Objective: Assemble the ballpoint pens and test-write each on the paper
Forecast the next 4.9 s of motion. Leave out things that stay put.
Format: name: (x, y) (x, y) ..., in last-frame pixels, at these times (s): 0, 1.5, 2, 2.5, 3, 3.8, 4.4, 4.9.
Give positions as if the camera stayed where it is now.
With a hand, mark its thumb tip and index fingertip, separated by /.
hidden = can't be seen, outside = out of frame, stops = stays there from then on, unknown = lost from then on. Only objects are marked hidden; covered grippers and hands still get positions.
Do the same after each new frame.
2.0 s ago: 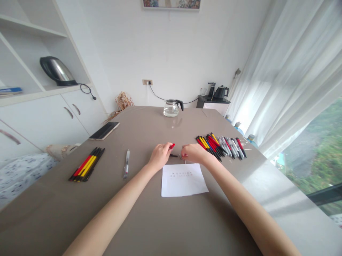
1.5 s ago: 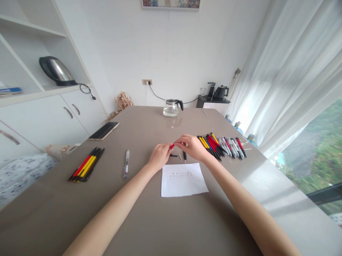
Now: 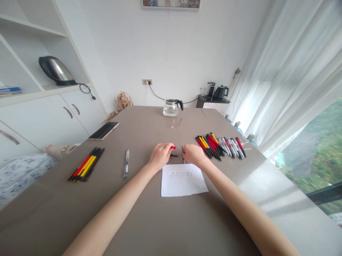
thin pen refill: (183, 155) (177, 142) (177, 143) (177, 142) (177, 141) (176, 140) (179, 142) (179, 142)
small metal pen spring: (180, 156) (180, 156) (181, 145) (182, 131) (180, 135) (178, 135) (181, 140) (181, 140)
right hand: (186, 154)/(186, 155) (180, 145)/(177, 144) (184, 156)/(181, 158) (187, 133)/(182, 130) (185, 134)/(180, 133) (184, 136)/(179, 134) (187, 141)/(183, 140) (188, 147)/(189, 145)

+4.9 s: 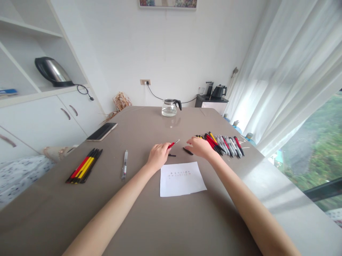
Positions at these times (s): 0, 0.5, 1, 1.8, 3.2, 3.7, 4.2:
black pen grip section: (188, 151) (189, 128) (185, 134) (184, 134) (179, 144) stops
right hand: (186, 147)/(187, 144) (190, 130)/(189, 128) (187, 135)/(185, 133) (186, 137)/(184, 134) (183, 141)/(187, 146) stops

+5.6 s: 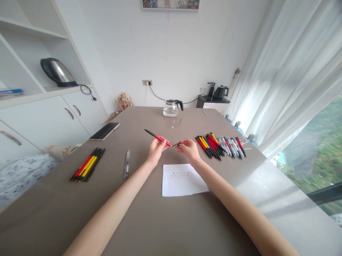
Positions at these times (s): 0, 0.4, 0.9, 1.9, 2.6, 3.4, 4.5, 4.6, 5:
red pen barrel: (162, 140) (163, 140) (164, 140) (164, 140) (206, 136) (192, 164) stops
black pen grip section: (150, 132) (149, 135) (149, 137) (149, 137) (192, 138) (173, 162) (181, 171) stops
black pen clicker: (176, 144) (175, 145) (176, 144) (176, 143) (187, 151) (203, 164) (203, 155) stops
left hand: (165, 141)/(164, 140) (167, 141)/(165, 140) (167, 142)/(166, 140) (168, 142)/(167, 140) (210, 192)/(207, 183) (199, 217)/(190, 189) (198, 216)/(190, 190) stops
right hand: (180, 145)/(179, 142) (178, 146)/(177, 144) (177, 145)/(177, 145) (178, 143)/(176, 144) (210, 125)/(211, 132) (178, 159)/(175, 161) (179, 171)/(182, 175) stops

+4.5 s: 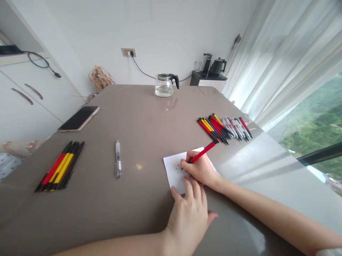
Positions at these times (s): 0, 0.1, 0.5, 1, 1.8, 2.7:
red pen barrel: (203, 152) (203, 153) (203, 153) (203, 152) (205, 152) (196, 142)
black pen grip section: (188, 163) (188, 163) (189, 163) (189, 163) (191, 162) (207, 129)
black pen clicker: (216, 142) (216, 141) (216, 141) (216, 141) (218, 140) (187, 151)
right hand: (185, 162)/(190, 167) (186, 163)/(190, 166) (186, 163)/(190, 167) (186, 164)/(190, 167) (187, 163)/(191, 166) (211, 134)/(204, 122)

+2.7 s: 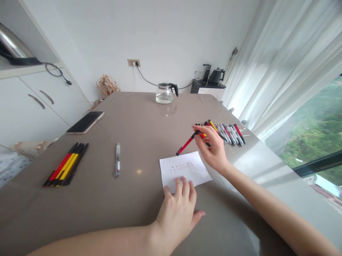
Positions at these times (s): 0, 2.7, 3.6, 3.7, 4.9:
black pen barrel: (80, 161) (94, 150) (176, 132) (175, 132) (177, 133)
black pen grip section: hidden (87, 169) (183, 130) stops
left hand: (202, 210)/(193, 183) (99, 145)/(95, 146) (174, 135)/(169, 133) (170, 133)/(168, 133) (176, 138)/(169, 138)
right hand: (200, 138)/(193, 128) (205, 139)/(204, 141) (187, 119)/(192, 135) (187, 119)/(192, 135) (181, 123)/(188, 138)

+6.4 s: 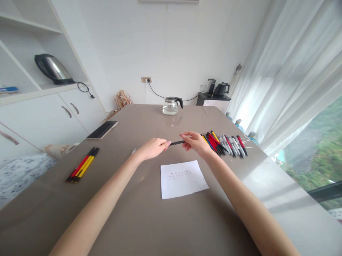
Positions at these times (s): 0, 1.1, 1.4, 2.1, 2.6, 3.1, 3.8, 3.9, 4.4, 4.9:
black pen grip section: (180, 142) (179, 144) (179, 143) (178, 143) (178, 144) (179, 144) (178, 142) (179, 142) (186, 138) (190, 139)
left hand: (170, 141)/(163, 151) (169, 142)/(162, 151) (169, 142)/(162, 151) (169, 142)/(162, 151) (168, 143)/(162, 151) (169, 143)/(162, 152) (168, 142)/(161, 151) (167, 142)/(161, 151) (166, 142)/(159, 150) (166, 144)/(154, 149)
right hand: (183, 138)/(180, 136) (182, 138)/(181, 140) (182, 137)/(181, 139) (182, 139)/(180, 138) (181, 141)/(179, 139) (179, 147)/(178, 138) (183, 142)/(182, 138) (184, 141)/(183, 138) (192, 136)/(191, 133) (193, 136)/(194, 135)

